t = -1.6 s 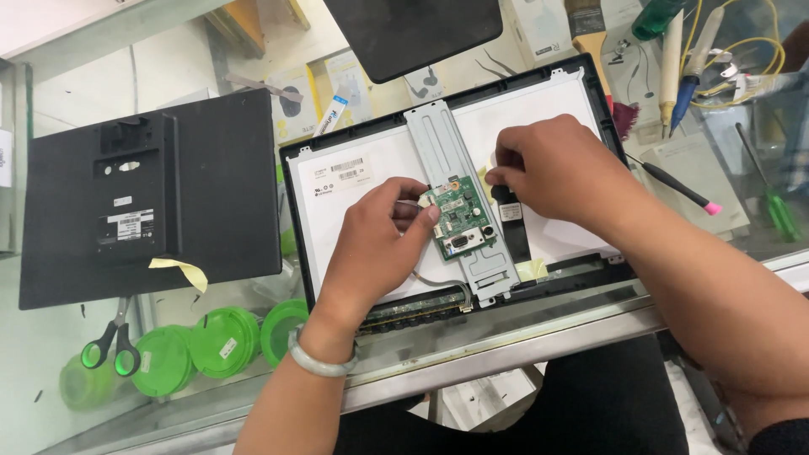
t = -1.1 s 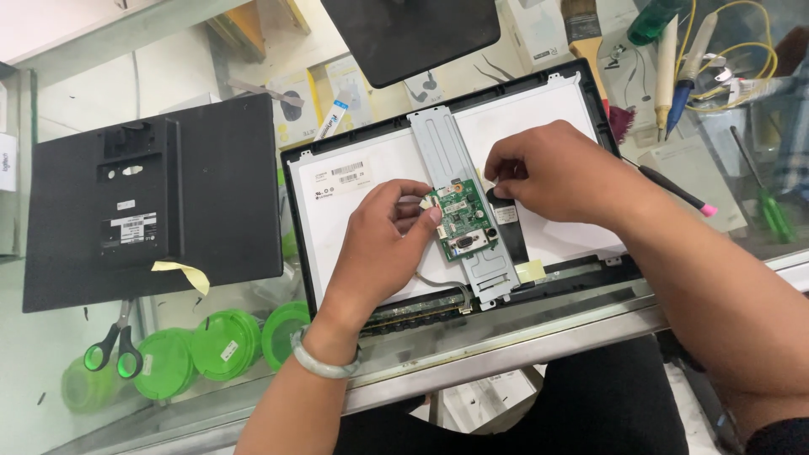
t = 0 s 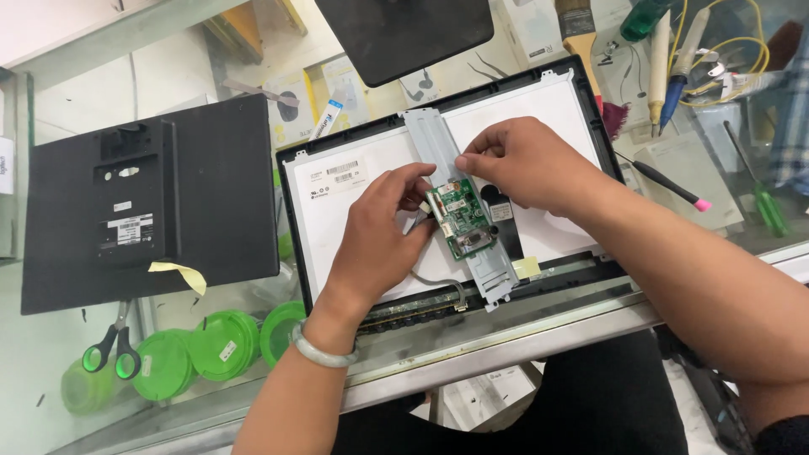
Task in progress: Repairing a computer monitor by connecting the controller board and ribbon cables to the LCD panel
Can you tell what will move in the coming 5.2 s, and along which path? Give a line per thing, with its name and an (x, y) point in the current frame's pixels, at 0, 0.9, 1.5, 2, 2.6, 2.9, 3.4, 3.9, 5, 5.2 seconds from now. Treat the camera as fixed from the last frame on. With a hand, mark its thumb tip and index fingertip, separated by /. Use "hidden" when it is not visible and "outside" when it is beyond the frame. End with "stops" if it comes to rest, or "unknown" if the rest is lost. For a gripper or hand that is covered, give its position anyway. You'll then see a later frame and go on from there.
metal bracket with green controller board: (460, 206) (496, 191) (540, 138) (549, 164) (558, 162) stops
flat ribbon cable with blue tip: (422, 192) (434, 199) (436, 203) (437, 201) (435, 200) stops
left hand: (433, 222)/(431, 167) (433, 212)/(437, 173) (436, 219)/(444, 184) (441, 216)/(444, 176) (421, 207)/(441, 180) (431, 210)/(438, 167) (430, 210)/(431, 164) (433, 211)/(430, 166) stops
right hand: (467, 163)/(472, 164) (512, 168)/(493, 162) (555, 92)/(556, 96) (553, 120)/(553, 120) (528, 170)/(480, 172) (534, 189)/(487, 193) (502, 181)/(493, 188) (514, 182)/(505, 197) (539, 179)/(470, 183) (536, 179)/(462, 171)

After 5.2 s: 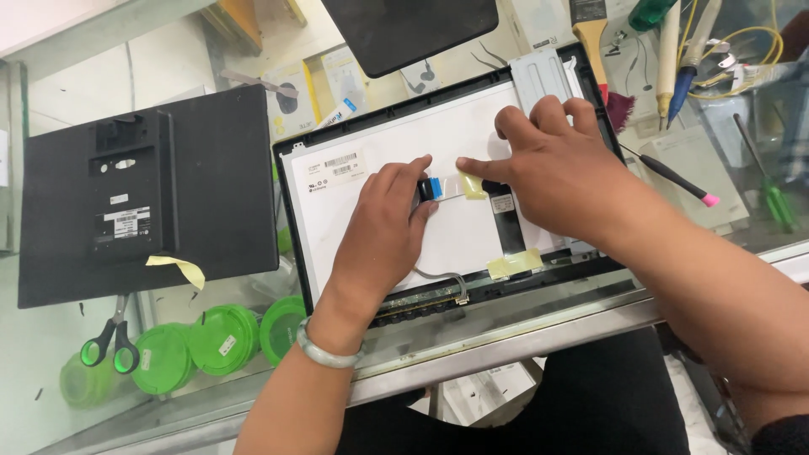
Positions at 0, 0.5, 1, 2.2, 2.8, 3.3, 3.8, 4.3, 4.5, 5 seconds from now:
metal bracket with green controller board: (565, 152) (565, 152) (565, 152) (565, 152) (565, 152) (567, 157) (542, 156) (476, 193) (474, 183) (468, 189)
right hand: (539, 171)/(464, 163) (542, 202)/(476, 199) (553, 179)/(470, 184) (531, 202)/(472, 191) (542, 184)/(478, 174) (535, 133)/(588, 116) (556, 111)/(562, 74) (488, 151)/(488, 108) (488, 145)/(488, 98) (481, 151)/(473, 121)

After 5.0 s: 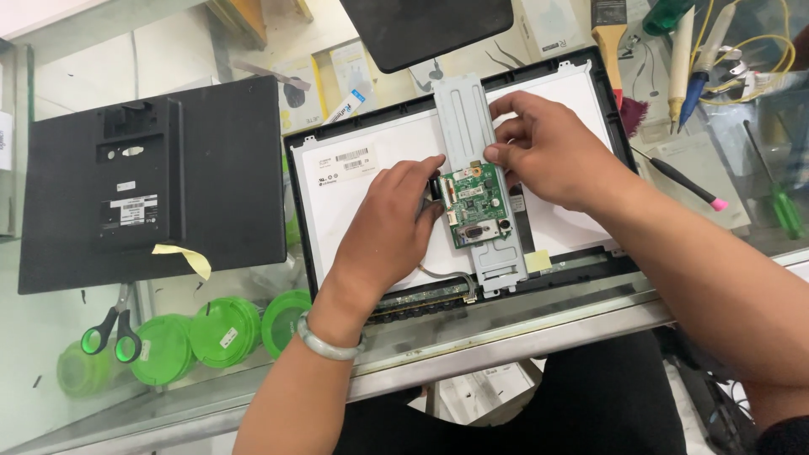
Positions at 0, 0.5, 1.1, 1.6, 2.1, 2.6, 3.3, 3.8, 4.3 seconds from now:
left hand: (436, 210)/(443, 157) (436, 208)/(445, 169) (431, 205)/(430, 178) (427, 201)/(429, 175) (433, 200)/(433, 176) (433, 201)/(439, 171) (437, 199)/(441, 183) (440, 189)/(437, 187) (434, 189)/(433, 187)
right hand: (495, 151)/(487, 121) (498, 154)/(499, 134) (505, 152)/(503, 132) (504, 153)/(504, 133) (498, 157)/(495, 139) (495, 146)/(479, 130) (474, 198)/(472, 173) stops

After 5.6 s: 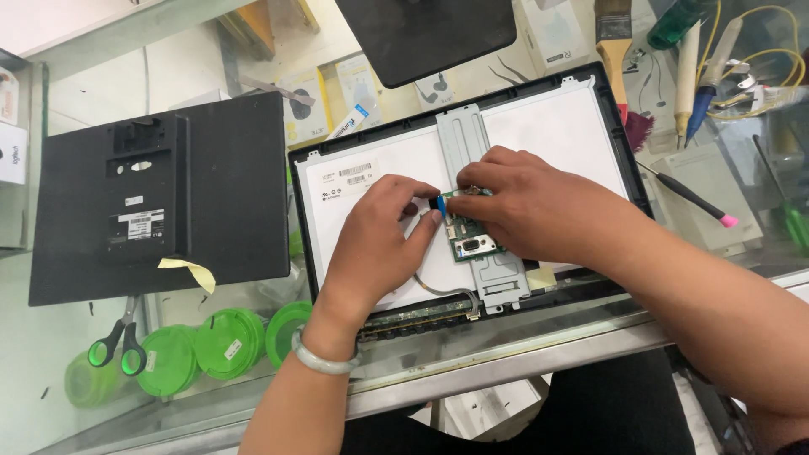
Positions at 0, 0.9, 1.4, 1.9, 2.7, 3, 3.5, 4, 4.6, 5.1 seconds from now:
left hand: (435, 211)/(435, 193) (437, 221)/(439, 200) (438, 222)/(437, 210) (438, 207)/(436, 198) (433, 201)/(429, 205) (435, 202)/(424, 209) (437, 207)/(436, 209) (439, 201)/(427, 206) (441, 202)/(429, 209) (438, 210)/(439, 198)

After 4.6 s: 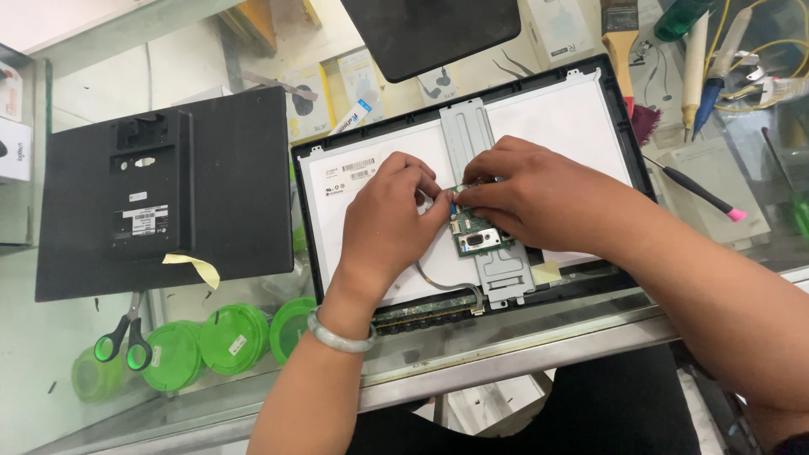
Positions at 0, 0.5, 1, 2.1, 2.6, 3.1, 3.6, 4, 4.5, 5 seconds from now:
left hand: (444, 195)/(433, 202) (441, 204)/(443, 192) (435, 215)/(440, 192) (442, 210)/(435, 194) (447, 207)/(439, 191) (444, 211)/(443, 192) (445, 210)/(448, 190) (441, 215)/(444, 186) (443, 215)/(445, 192) (444, 215)/(449, 192)
right hand: (478, 212)/(466, 206) (476, 212)/(465, 202) (476, 211)/(471, 187) (477, 209)/(469, 188) (476, 210)/(468, 188) (478, 210)/(470, 188) (480, 212)/(464, 199) stops

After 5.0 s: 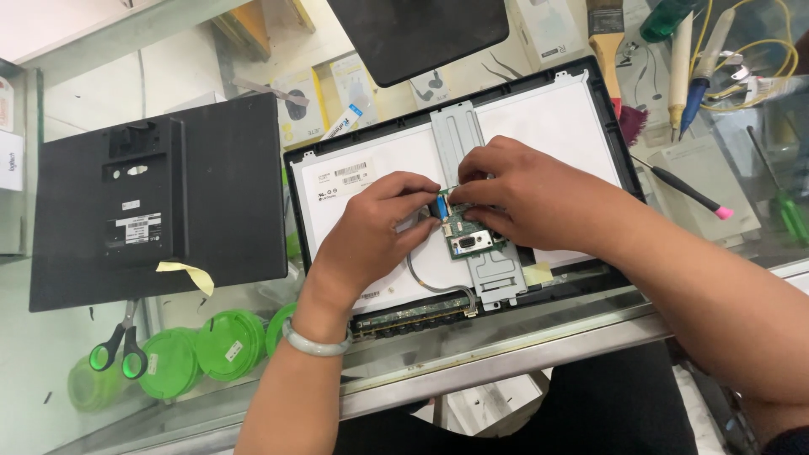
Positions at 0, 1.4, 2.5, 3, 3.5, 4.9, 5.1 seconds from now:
left hand: (435, 219)/(439, 197) (434, 227)/(437, 195) (422, 248)/(404, 211) (410, 232)/(408, 211) (425, 212)/(416, 188) (420, 244)/(433, 228) (426, 244)/(436, 229)
right hand: (470, 215)/(457, 201) (488, 185)/(466, 177) (494, 178)/(485, 168) (516, 190)/(509, 180) (488, 182)/(486, 165) (492, 184)/(484, 157) (493, 182)/(483, 155)

